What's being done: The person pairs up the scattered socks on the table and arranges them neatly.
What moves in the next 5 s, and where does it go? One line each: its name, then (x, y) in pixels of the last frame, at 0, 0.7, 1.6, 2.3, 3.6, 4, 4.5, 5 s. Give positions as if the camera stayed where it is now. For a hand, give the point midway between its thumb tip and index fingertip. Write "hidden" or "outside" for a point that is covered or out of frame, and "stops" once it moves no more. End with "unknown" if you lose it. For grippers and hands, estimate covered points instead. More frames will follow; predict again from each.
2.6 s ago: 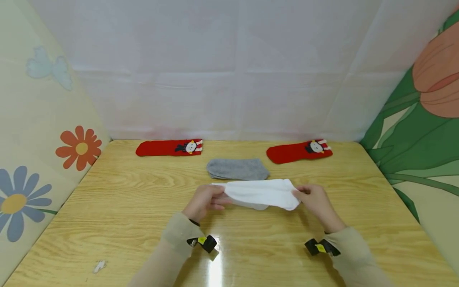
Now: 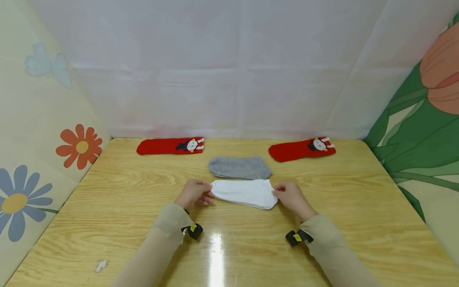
white ankle sock: (245, 192) (235, 186) stops
left hand: (213, 189) (198, 187) (167, 172) (154, 163) (138, 159) (135, 156) (132, 149) (134, 146)
right hand: (277, 193) (278, 188) (248, 167) (226, 159) (207, 151) (206, 151) (203, 151) (203, 149)

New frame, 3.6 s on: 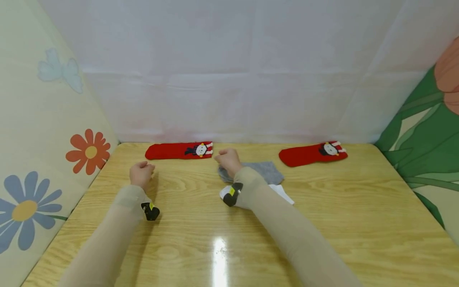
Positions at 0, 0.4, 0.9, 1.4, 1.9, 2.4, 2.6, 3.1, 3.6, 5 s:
red sock with cartoon figure: (179, 151) (179, 151) (179, 151) (181, 152) (181, 152) (181, 153) (180, 155) (179, 157) (180, 159) (189, 171)
left hand: (148, 164) (144, 160) (141, 154) (143, 151) (148, 152) (146, 151) (146, 152) (143, 161) (144, 166) (149, 179)
right hand: (218, 155) (214, 155) (211, 155) (209, 152) (211, 150) (213, 150) (214, 149) (216, 154) (219, 157) (234, 169)

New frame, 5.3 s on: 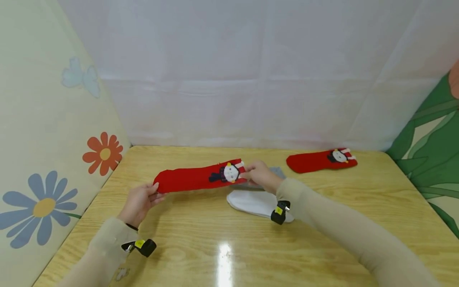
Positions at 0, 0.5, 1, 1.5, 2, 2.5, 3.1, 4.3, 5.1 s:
red sock with cartoon figure: (200, 178) (205, 182) (211, 187) (217, 193) (224, 200) (233, 208) (241, 215) (257, 234) (262, 237)
left hand: (160, 185) (162, 189) (167, 192) (171, 197) (176, 203) (185, 211) (194, 220) (212, 234) (210, 236)
right hand: (243, 178) (250, 185) (258, 191) (267, 198) (275, 205) (286, 217) (295, 227) (306, 247) (312, 244)

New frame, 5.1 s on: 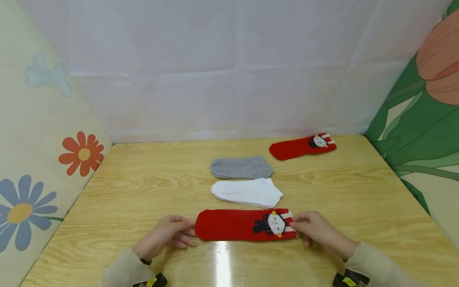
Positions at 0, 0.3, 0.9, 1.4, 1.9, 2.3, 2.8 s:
left hand: (195, 228) (192, 224) (213, 199) (228, 182) (235, 175) (240, 175) (249, 172)
right hand: (293, 228) (297, 223) (319, 191) (325, 171) (329, 156) (333, 150) (337, 145)

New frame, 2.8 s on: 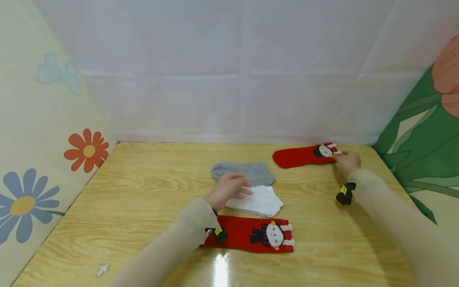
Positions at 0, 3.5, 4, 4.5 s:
left hand: (250, 178) (281, 154) (276, 157) (274, 161)

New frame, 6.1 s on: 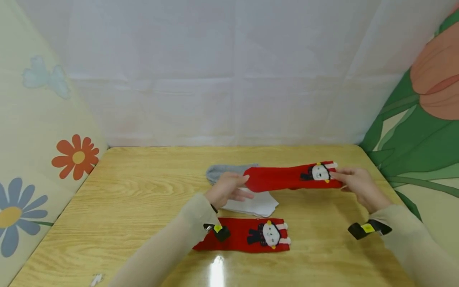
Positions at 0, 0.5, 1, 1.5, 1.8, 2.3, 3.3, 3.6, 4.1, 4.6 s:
red sock with cartoon figure: (292, 177) (289, 184) (284, 190) (277, 197) (276, 200) (269, 207) (247, 220) (243, 223) (241, 229) (240, 232)
left hand: (252, 182) (245, 190) (239, 194) (230, 200) (228, 202) (220, 208) (203, 222) (199, 225) (197, 231) (197, 234)
right hand: (338, 171) (336, 179) (333, 187) (325, 198) (325, 201) (318, 207) (292, 218) (288, 220) (284, 226) (286, 234)

